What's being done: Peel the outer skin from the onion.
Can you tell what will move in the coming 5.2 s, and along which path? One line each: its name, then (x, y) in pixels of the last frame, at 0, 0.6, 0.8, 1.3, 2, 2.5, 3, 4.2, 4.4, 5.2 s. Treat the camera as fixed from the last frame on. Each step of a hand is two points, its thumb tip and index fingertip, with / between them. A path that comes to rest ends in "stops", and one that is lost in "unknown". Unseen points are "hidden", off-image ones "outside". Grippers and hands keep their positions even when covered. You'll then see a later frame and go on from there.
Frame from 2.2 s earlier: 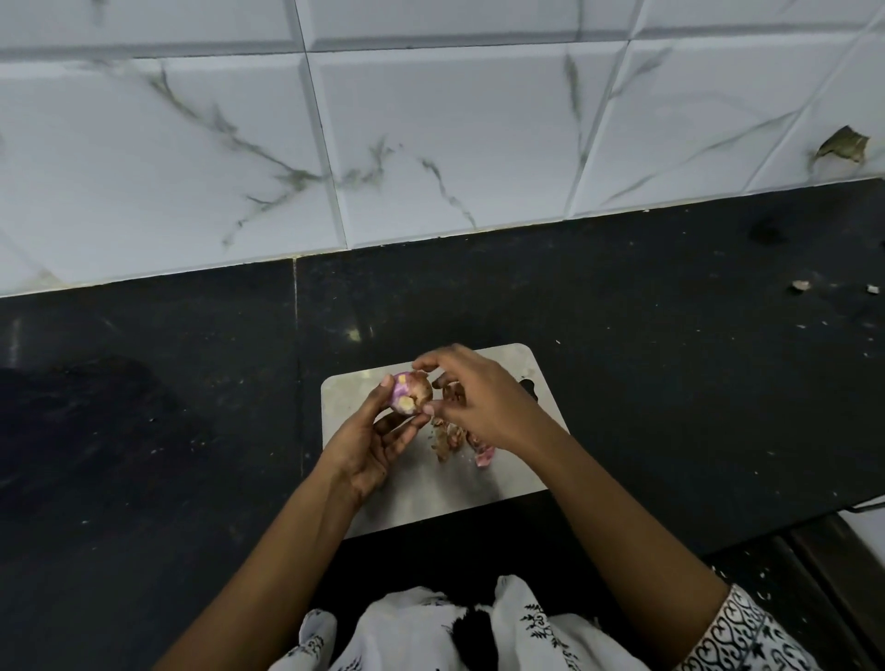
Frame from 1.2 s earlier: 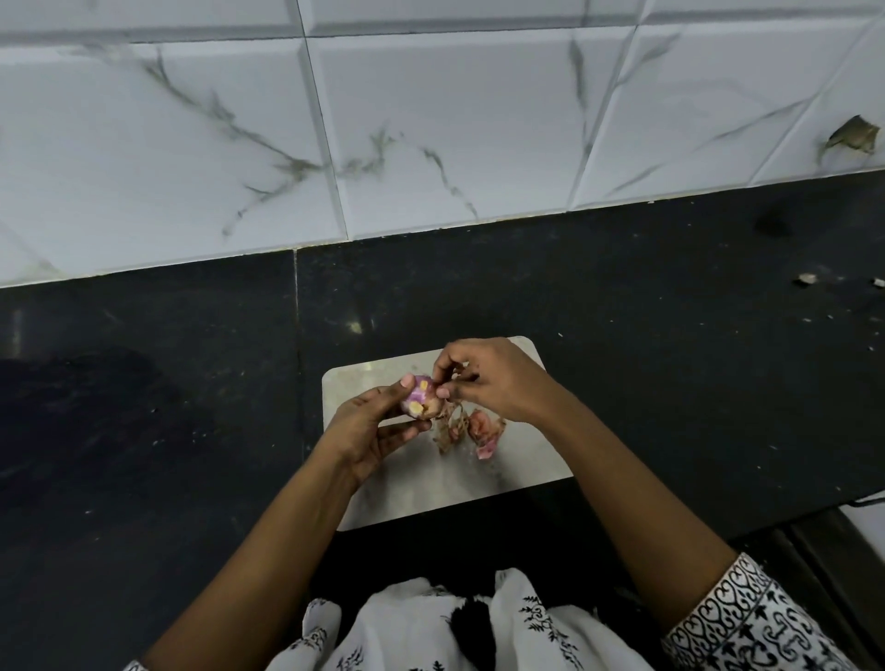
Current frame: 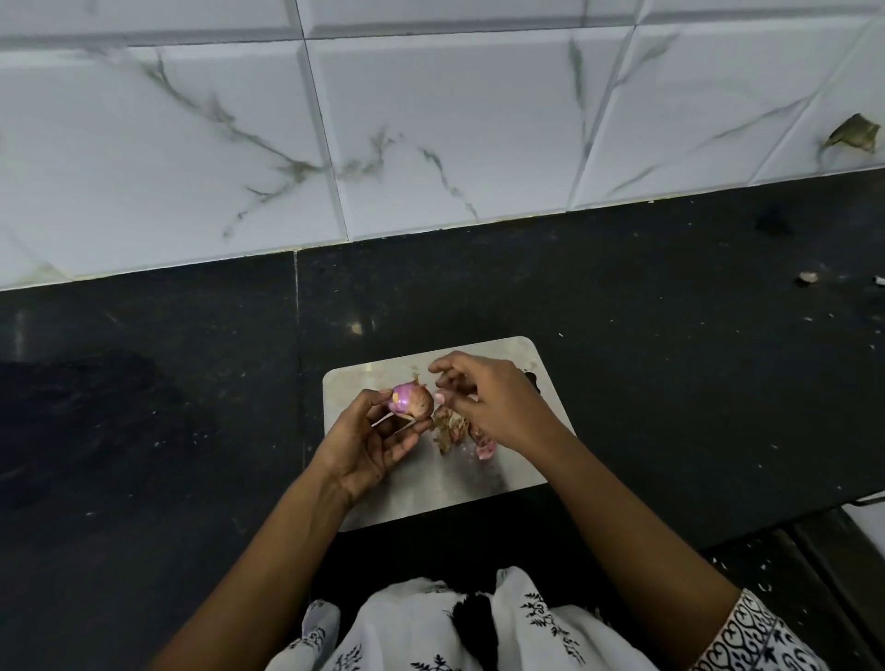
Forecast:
left hand: (395, 394)/(417, 395) (387, 376)/(407, 387) (384, 377)/(412, 390) (394, 378)/(425, 392) (393, 382)/(422, 396) (398, 380)/(424, 390) (399, 381)/(429, 395) (388, 384)/(432, 408) (401, 388)/(443, 415) (397, 381)/(426, 386)
right hand: (436, 392)/(427, 366) (432, 420)/(428, 414) (455, 399)/(448, 391) (426, 396)/(419, 372) (418, 394)/(420, 385) (423, 385)/(425, 372) (422, 383)/(422, 372) (460, 396)/(458, 387) (424, 407)/(422, 361) (432, 396)/(425, 357)

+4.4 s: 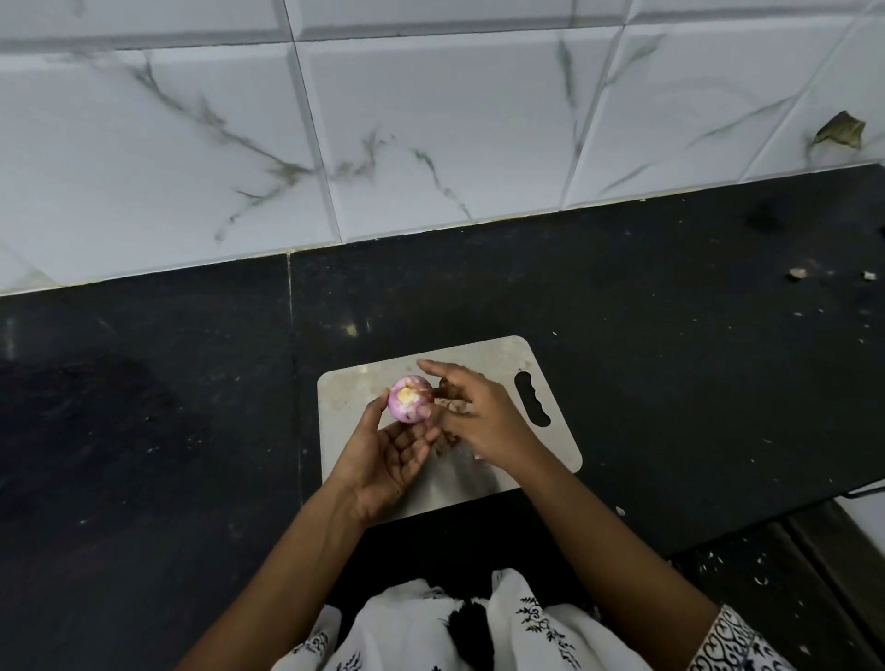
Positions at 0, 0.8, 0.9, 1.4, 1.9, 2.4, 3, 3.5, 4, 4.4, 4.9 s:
left hand: (395, 390)/(438, 415) (391, 383)/(421, 387) (394, 383)/(419, 387) (405, 397)/(419, 388) (409, 404)/(426, 399) (399, 396)/(417, 385) (405, 402)/(406, 368) (414, 419)/(412, 372) (406, 402)/(412, 376) (392, 399)/(397, 369) (404, 403)/(404, 373)
right hand: (419, 408)/(416, 362) (426, 397)/(419, 358) (425, 392)/(420, 360) (432, 385)/(424, 377) (451, 389)/(446, 379) (435, 381)/(419, 360) (425, 396)/(418, 375) (430, 415)/(426, 395) (429, 408)/(429, 398) (444, 401)/(437, 387) (418, 405)/(416, 381)

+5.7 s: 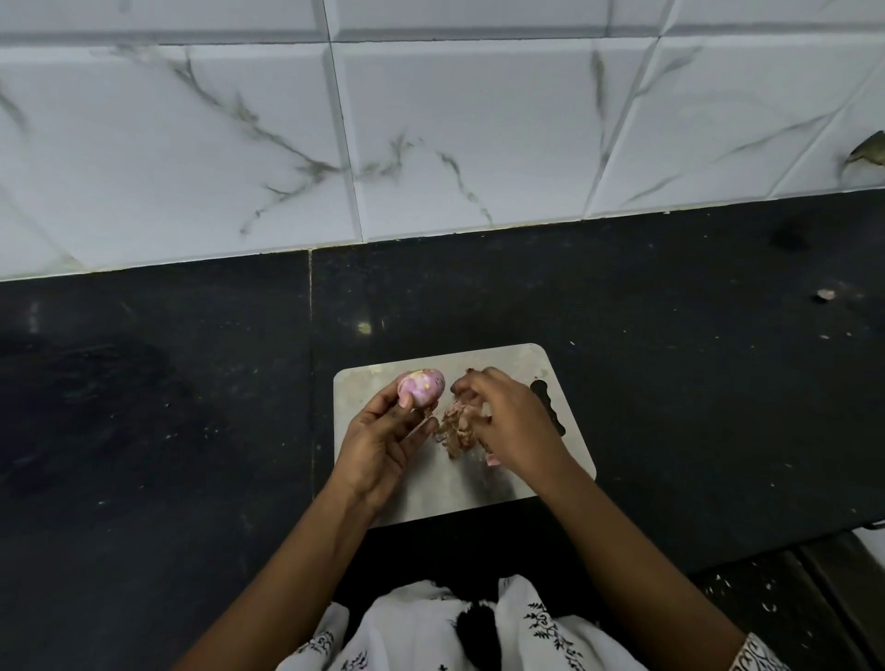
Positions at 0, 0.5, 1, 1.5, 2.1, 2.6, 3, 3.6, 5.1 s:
left hand: (411, 397)/(418, 376) (433, 409)/(420, 367) (434, 417)/(420, 372) (424, 410)/(423, 374) (435, 405)/(425, 369) (435, 410)/(427, 374) (429, 404)/(428, 365) (412, 386)/(427, 369) (417, 397)/(434, 395)
right hand: (466, 414)/(452, 389) (438, 382)/(444, 357) (431, 392)/(444, 376) (460, 396)/(459, 379) (438, 388)/(436, 358) (434, 399)/(444, 384) (467, 406)/(461, 393) (440, 404)/(433, 371) (441, 407)/(440, 396)

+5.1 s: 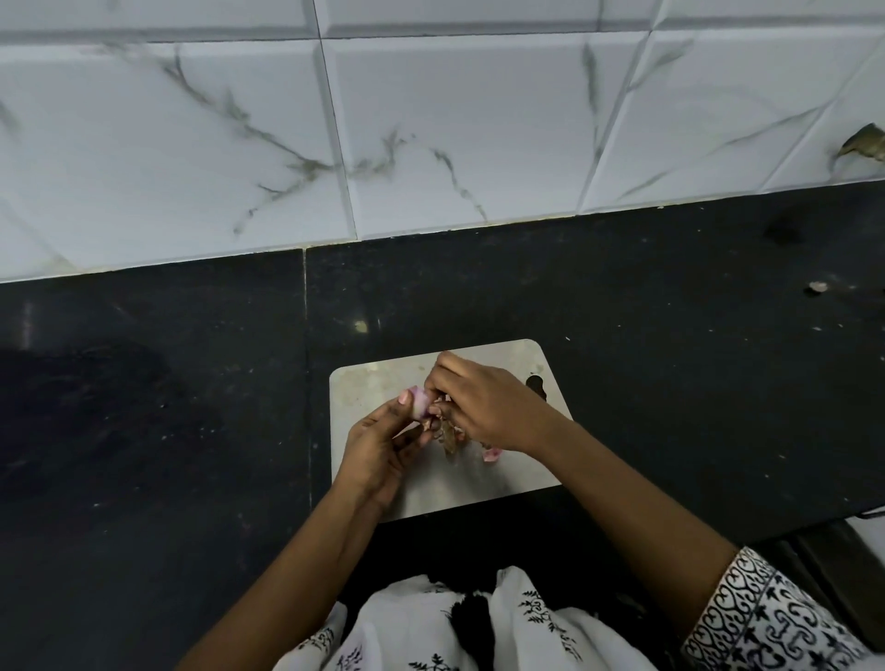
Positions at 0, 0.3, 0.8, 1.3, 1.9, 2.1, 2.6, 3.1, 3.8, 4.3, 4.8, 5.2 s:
left hand: (413, 394)/(429, 392) (404, 393)/(420, 383) (422, 397)/(416, 368) (422, 400)/(417, 373) (429, 407)/(415, 368) (428, 411)/(413, 369) (408, 395)/(420, 372) (396, 384)/(425, 386) (403, 389)/(422, 385) (404, 395)/(423, 397) (391, 388)/(418, 392) (402, 389)/(427, 388)
right hand: (436, 404)/(435, 393) (460, 419)/(442, 393) (462, 387)/(451, 362) (455, 381)/(446, 358) (424, 384)/(433, 361) (422, 385)/(435, 363) (445, 373)/(439, 368) (413, 402)/(413, 368) (420, 405)/(431, 382) (426, 405)/(425, 400) (453, 402)/(451, 393) (414, 409)/(418, 382)

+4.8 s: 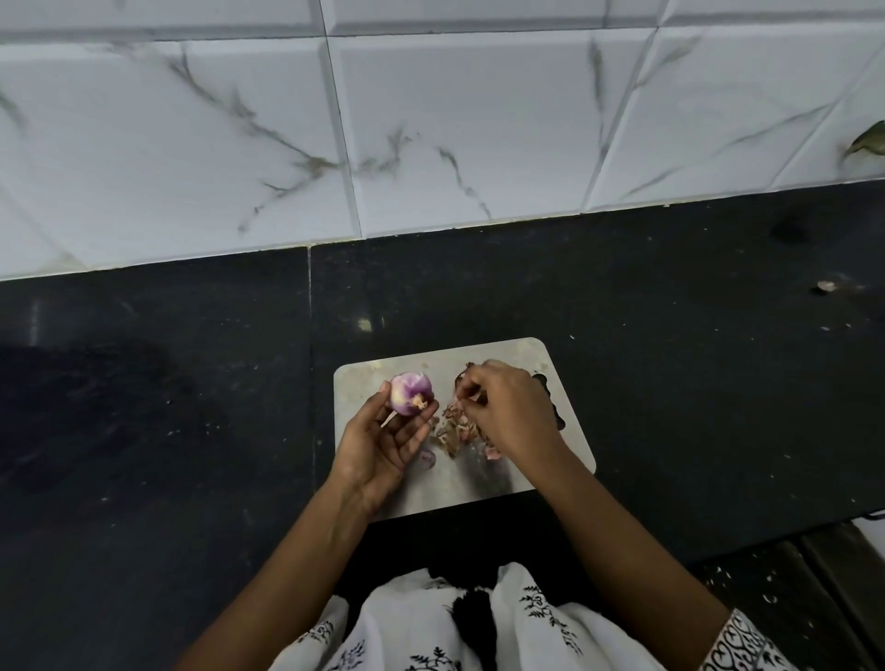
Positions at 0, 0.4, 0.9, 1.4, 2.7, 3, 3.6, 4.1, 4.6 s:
small red onion: (411, 393) (417, 392) (414, 393) (416, 391) (422, 399) (424, 401) (424, 392) (432, 401) (431, 398)
left hand: (395, 385)/(422, 389) (407, 387)/(431, 386) (411, 389)/(430, 382) (418, 404)/(422, 381) (427, 430)/(416, 379) (430, 425)/(418, 379) (430, 413)/(418, 373) (425, 402)/(430, 387) (415, 386)/(440, 407)
right hand: (457, 399)/(455, 391) (418, 407)/(422, 379) (418, 409)/(425, 399) (424, 402)/(428, 384) (442, 404)/(438, 383) (438, 413)/(434, 384) (436, 406)/(435, 385) (435, 417)/(441, 391) (435, 399)/(446, 396)

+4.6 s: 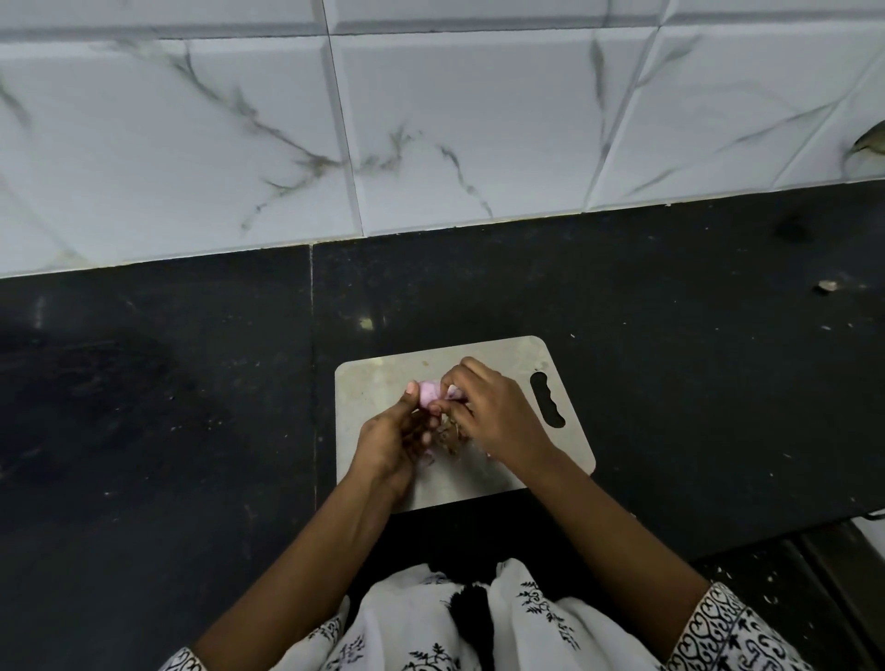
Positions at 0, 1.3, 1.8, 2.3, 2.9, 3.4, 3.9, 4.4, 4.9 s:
small red onion: (431, 394) (406, 377) (417, 385) (424, 391) (424, 397) (422, 399) (423, 387) (422, 378) (428, 369)
left hand: (416, 383)/(440, 404) (395, 361)/(420, 379) (408, 366)/(439, 378) (407, 366)/(444, 383) (393, 365)/(444, 395) (390, 366)/(445, 390) (400, 353)/(442, 381) (401, 371)/(434, 369) (412, 367)/(433, 350)
right hand: (436, 396)/(446, 393) (420, 383)/(415, 368) (435, 380)/(435, 375) (435, 383)/(442, 358) (436, 387)/(431, 369) (417, 411)/(435, 400) (429, 367)/(445, 366) (428, 378)/(437, 356) (417, 394)/(439, 361)

